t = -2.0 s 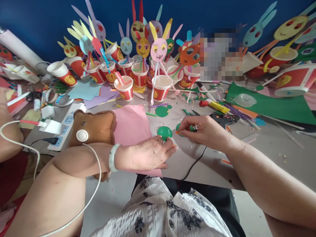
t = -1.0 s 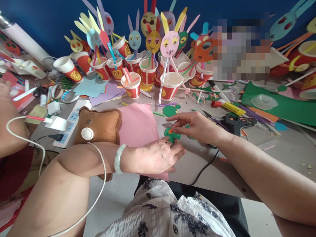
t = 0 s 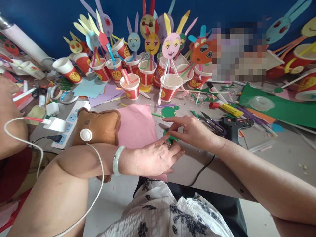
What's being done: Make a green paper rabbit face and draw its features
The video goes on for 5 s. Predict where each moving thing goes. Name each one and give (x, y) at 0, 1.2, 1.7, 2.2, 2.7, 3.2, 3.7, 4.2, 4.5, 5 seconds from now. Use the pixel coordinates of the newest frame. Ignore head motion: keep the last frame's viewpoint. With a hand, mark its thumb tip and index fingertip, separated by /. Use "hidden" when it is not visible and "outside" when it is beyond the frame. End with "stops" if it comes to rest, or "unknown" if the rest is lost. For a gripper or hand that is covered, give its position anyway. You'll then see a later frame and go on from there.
right hand: (169, 131)/(160, 122) (169, 131)/(161, 126) (169, 129)/(162, 123) (171, 130)/(162, 119) (170, 130)/(165, 118) (170, 131)/(164, 118) (170, 131)/(163, 118) (169, 131)/(169, 135) (179, 139)/(178, 143) (185, 145)/(181, 151)

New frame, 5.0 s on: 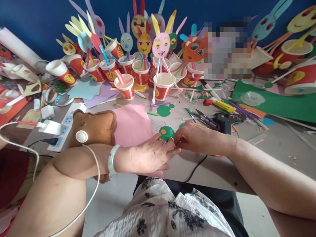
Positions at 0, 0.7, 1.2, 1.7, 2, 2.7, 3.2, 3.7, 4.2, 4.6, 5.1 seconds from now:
small orange paper eye: hidden hidden (175, 149) (173, 148) (175, 138) (173, 130) (173, 127) (172, 132) stops
left hand: (169, 164)/(179, 148) (167, 165)/(176, 149) (166, 162)/(177, 149) (164, 156)/(173, 150) (164, 157)/(162, 155) (164, 153)/(163, 153) (164, 153)/(163, 153) (165, 154)/(165, 152) stops
right hand: (180, 142)/(177, 148) (180, 146)/(182, 151) (177, 147)/(179, 151) (180, 145)/(179, 152) (179, 135)/(180, 140) (177, 129)/(177, 133) (177, 124)/(173, 127) (173, 128)/(169, 127) (172, 130)/(168, 120) stops

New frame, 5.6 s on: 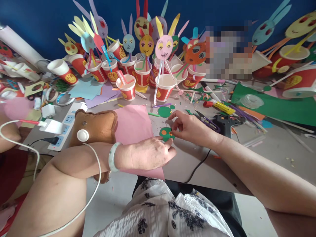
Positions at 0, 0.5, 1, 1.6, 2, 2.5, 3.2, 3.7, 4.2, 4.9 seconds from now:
left hand: (166, 154)/(166, 152) (166, 155)/(165, 151) (167, 157)/(165, 150) (168, 156)/(167, 149) (167, 156)/(167, 149) (167, 156)/(167, 149) (168, 157)/(166, 149) (167, 158)/(167, 149) (167, 157)/(166, 149) (170, 161)/(167, 148)

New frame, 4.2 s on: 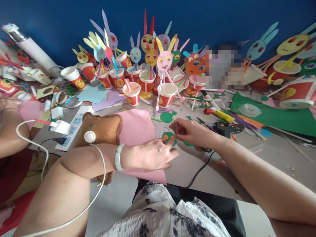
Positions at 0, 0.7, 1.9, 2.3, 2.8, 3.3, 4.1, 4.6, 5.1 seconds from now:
left hand: (169, 161)/(168, 153) (172, 165)/(169, 153) (174, 167)/(169, 151) (176, 169)/(171, 150) (176, 168)/(172, 150) (176, 168)/(172, 149) stops

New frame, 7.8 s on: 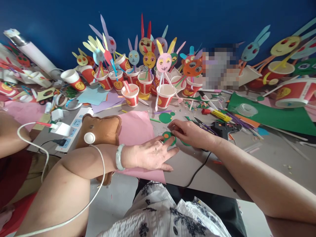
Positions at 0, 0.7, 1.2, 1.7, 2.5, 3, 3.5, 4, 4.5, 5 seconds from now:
left hand: (174, 170)/(175, 147) (170, 155)/(164, 149) (168, 153)/(161, 144) (160, 141)/(163, 138) (157, 143)/(160, 143) (158, 145)/(159, 145) (162, 146)/(162, 142) (159, 138)/(160, 140) (163, 152)/(161, 148) (161, 153)/(160, 149)
right hand: (173, 131)/(169, 130) (175, 126)/(174, 125) (176, 124)/(177, 124) (173, 133)/(175, 136) (173, 134)/(174, 138) (172, 134)/(173, 138) (173, 134)/(174, 137) stops

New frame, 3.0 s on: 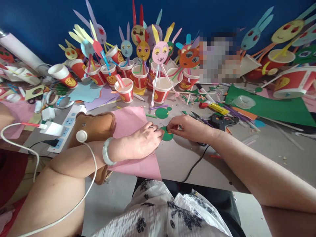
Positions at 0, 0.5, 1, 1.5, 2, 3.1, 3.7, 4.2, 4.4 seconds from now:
small orange paper eye: (169, 132) (169, 132) (170, 132) (170, 132) (170, 132) (176, 136) stops
left hand: (155, 142)/(156, 141) (158, 142)/(159, 138) (156, 134)/(156, 136) (160, 148)/(157, 144) (157, 149)/(157, 145) (164, 154)/(161, 148) stops
right hand: (169, 130)/(170, 134) (170, 129)/(171, 133) (172, 129)/(171, 129) (171, 129)/(171, 130) (170, 131)/(171, 131) (244, 121)/(242, 121) (205, 129)/(203, 131) (175, 136)/(174, 135) (184, 125)/(184, 122)

